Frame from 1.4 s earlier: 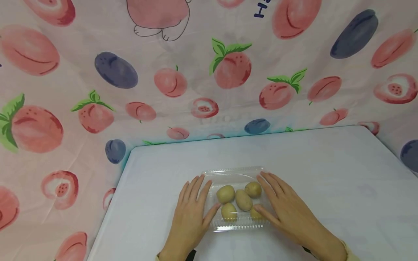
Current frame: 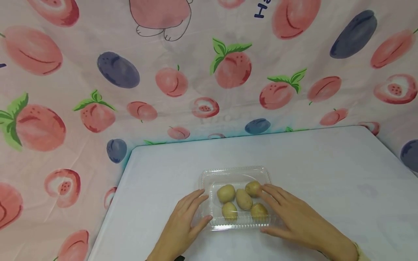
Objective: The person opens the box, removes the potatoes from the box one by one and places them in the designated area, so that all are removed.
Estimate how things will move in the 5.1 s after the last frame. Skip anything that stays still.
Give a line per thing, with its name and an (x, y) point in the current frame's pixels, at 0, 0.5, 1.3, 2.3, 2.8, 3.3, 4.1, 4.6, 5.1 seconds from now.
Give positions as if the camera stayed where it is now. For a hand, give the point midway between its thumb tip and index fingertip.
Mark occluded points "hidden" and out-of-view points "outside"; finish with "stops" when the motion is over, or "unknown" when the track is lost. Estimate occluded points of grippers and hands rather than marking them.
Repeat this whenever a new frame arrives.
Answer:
left hand: (212, 207) (213, 218) (215, 218) (214, 217) (212, 216) (209, 214) (210, 212) (209, 211) (209, 207)

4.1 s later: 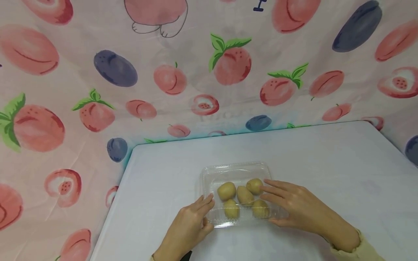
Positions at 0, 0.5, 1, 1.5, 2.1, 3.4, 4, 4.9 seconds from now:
left hand: (211, 210) (209, 210) (209, 206) (210, 200) (208, 193) (204, 174) (199, 168) (201, 168)
right hand: (264, 208) (264, 208) (265, 204) (265, 199) (266, 192) (276, 168) (278, 162) (275, 160)

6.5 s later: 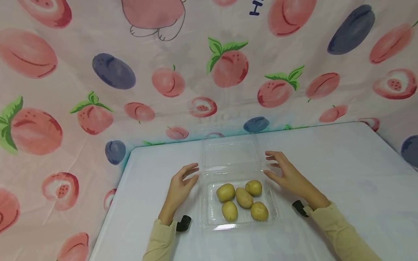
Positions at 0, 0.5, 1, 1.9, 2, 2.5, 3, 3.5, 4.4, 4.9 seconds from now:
left hand: (200, 169) (199, 175) (199, 182) (204, 186) stops
right hand: (265, 163) (264, 168) (261, 173) (255, 180) (254, 182) (252, 188) (251, 190) (250, 192) (250, 191) (251, 189)

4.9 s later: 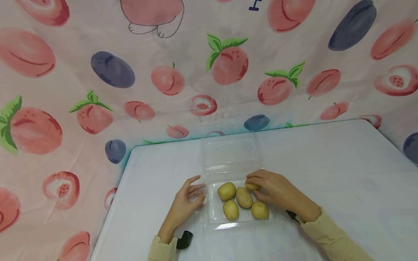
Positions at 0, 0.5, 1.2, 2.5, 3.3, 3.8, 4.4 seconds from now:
small round yellow potato: (253, 184) (256, 178) (266, 174) (281, 162) (283, 159) stops
right hand: (252, 187) (254, 182) (261, 176) (279, 165) (281, 161) stops

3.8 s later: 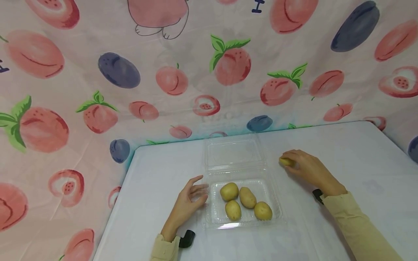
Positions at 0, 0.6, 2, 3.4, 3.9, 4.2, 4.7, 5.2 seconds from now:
right hand: (285, 163) (284, 163) (270, 168) (252, 185) (246, 192) (243, 196) stops

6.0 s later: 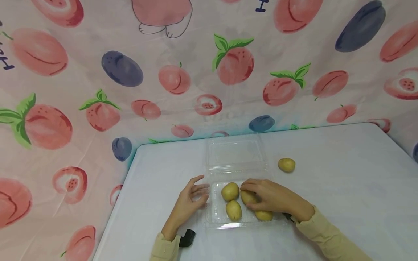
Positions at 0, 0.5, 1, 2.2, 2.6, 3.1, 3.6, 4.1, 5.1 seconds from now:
oblong yellow potato: (250, 197) (251, 195) (256, 189) (271, 176) (277, 174) (284, 172) (291, 170) (296, 168) (303, 166)
right hand: (244, 197) (246, 194) (252, 189) (267, 176) (273, 174) (279, 172) (286, 170) (292, 167) (298, 165)

